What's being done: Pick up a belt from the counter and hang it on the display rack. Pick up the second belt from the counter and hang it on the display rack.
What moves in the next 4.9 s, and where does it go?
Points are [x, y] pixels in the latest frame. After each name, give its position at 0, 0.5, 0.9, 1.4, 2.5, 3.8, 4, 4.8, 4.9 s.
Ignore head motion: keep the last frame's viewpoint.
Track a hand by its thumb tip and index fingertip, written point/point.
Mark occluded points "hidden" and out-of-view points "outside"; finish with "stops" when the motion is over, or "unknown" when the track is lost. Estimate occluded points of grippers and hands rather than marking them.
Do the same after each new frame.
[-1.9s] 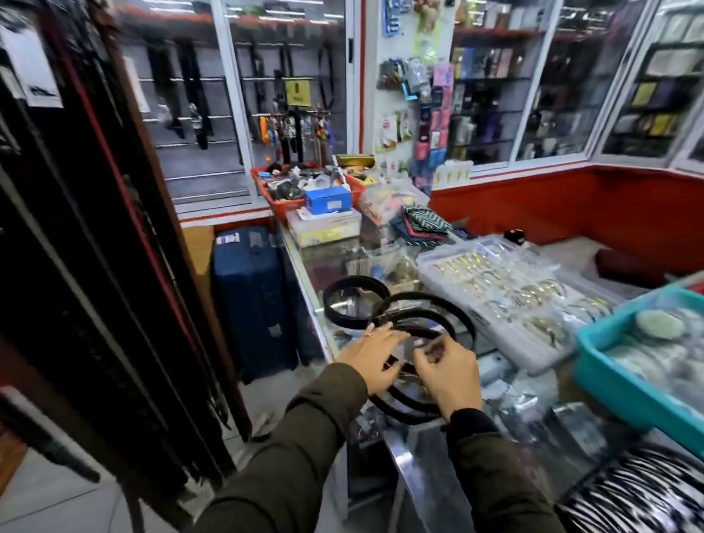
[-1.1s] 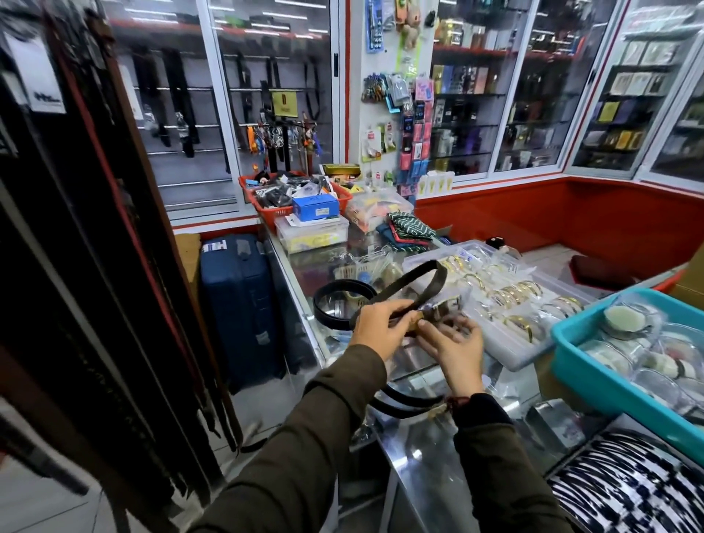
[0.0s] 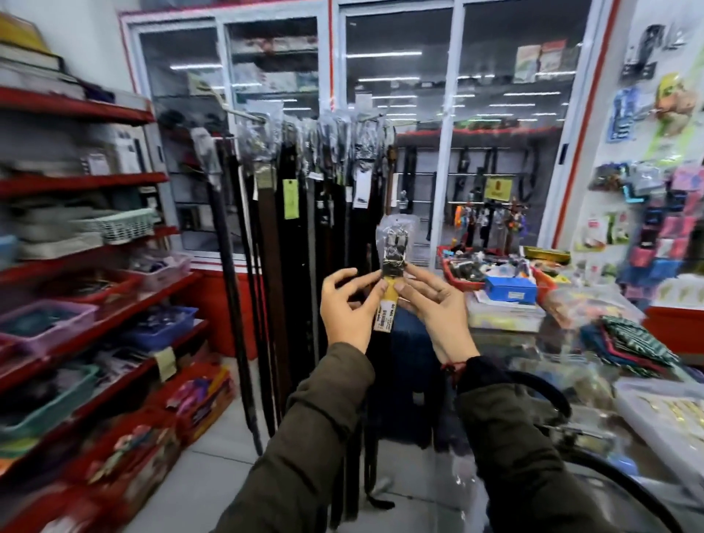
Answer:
black belt with plastic-wrapped buckle and barcode tag: [380, 363] [311, 314] [274, 265] [254, 251] [261, 315] stops
dark belt with silver buckle and yellow tag: hidden hidden hidden hidden hidden [602, 516] [600, 511] [503, 415] [474, 397]
left hand: [385, 282]/[382, 266] [311, 235]/[309, 223] [255, 164]/[251, 154] [224, 142]/[221, 138] [289, 235]/[278, 201] outside outside [501, 403]/[494, 386] [470, 385]/[462, 369]
right hand: [401, 289]/[403, 268] [327, 237]/[326, 227] [270, 165]/[272, 157] [239, 141]/[242, 141] [315, 246]/[328, 221] outside outside [515, 407]/[515, 394] [485, 389]/[485, 378]

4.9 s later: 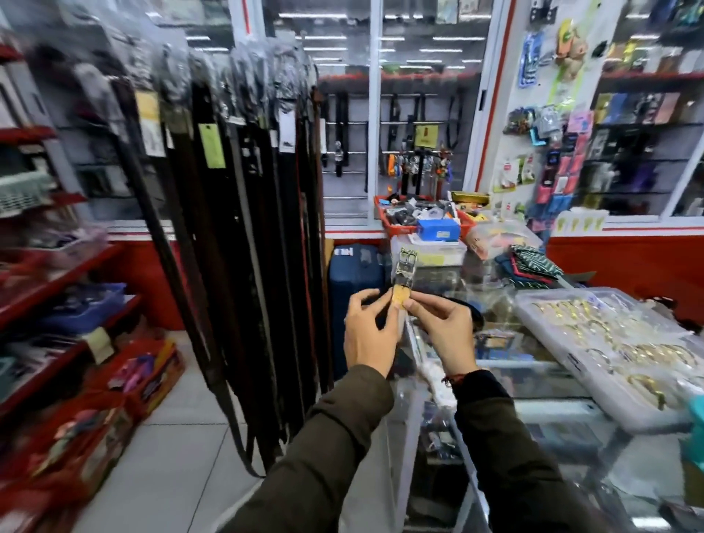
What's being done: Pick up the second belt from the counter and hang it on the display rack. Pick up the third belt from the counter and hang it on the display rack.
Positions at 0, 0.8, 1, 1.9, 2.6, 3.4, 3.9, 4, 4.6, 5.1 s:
dark belt with silver buckle and yellow tag: [400, 313] [194, 245] [154, 219] [146, 220] [199, 235] stops
black belt with wrapped buckle and orange label: [468, 313] [468, 313] [468, 313] [468, 313] [468, 313] [452, 313] [431, 322] [422, 322] [372, 332] [326, 284]
left hand: [396, 302]/[390, 292] [192, 159]/[182, 151] [141, 107]/[130, 101] [149, 136]/[132, 113] [334, 278]/[334, 255] [457, 336]/[459, 333] [456, 339]/[456, 337] [448, 334]/[449, 330] [364, 306]/[364, 300] [318, 228]/[313, 220]
right hand: [408, 304]/[408, 295] [203, 157]/[204, 138] [156, 108]/[161, 95] [191, 145]/[177, 126] [370, 288]/[382, 265] [477, 355]/[475, 351] [460, 351]/[466, 343] [453, 344]/[458, 339] [378, 297]/[380, 286] [329, 220]/[331, 205]

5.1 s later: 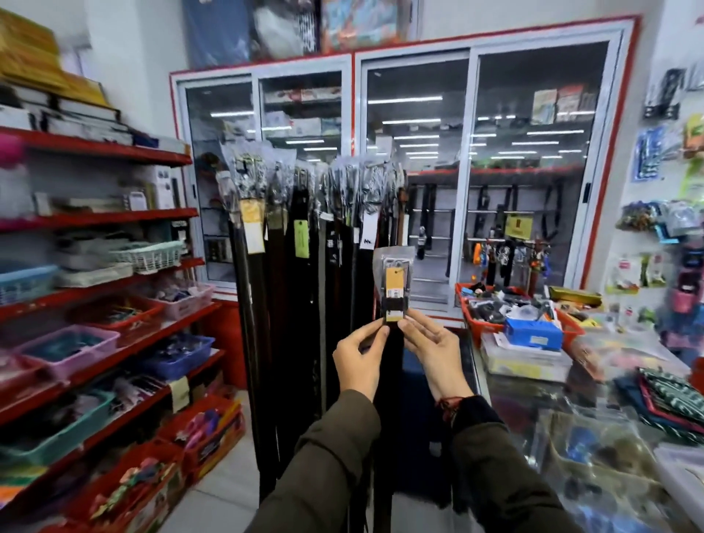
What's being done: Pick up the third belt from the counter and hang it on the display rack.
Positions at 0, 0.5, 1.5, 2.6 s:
black belt with wrapped buckle and orange label: [389, 396] [389, 319] [374, 279] [374, 279]
left hand: [387, 331]/[383, 321] [388, 215]/[383, 214] [378, 235]/[367, 179] [260, 221]/[252, 184]
right hand: [400, 324]/[404, 308] [404, 217]/[404, 208] [387, 223]/[391, 183] [269, 224]/[272, 190]

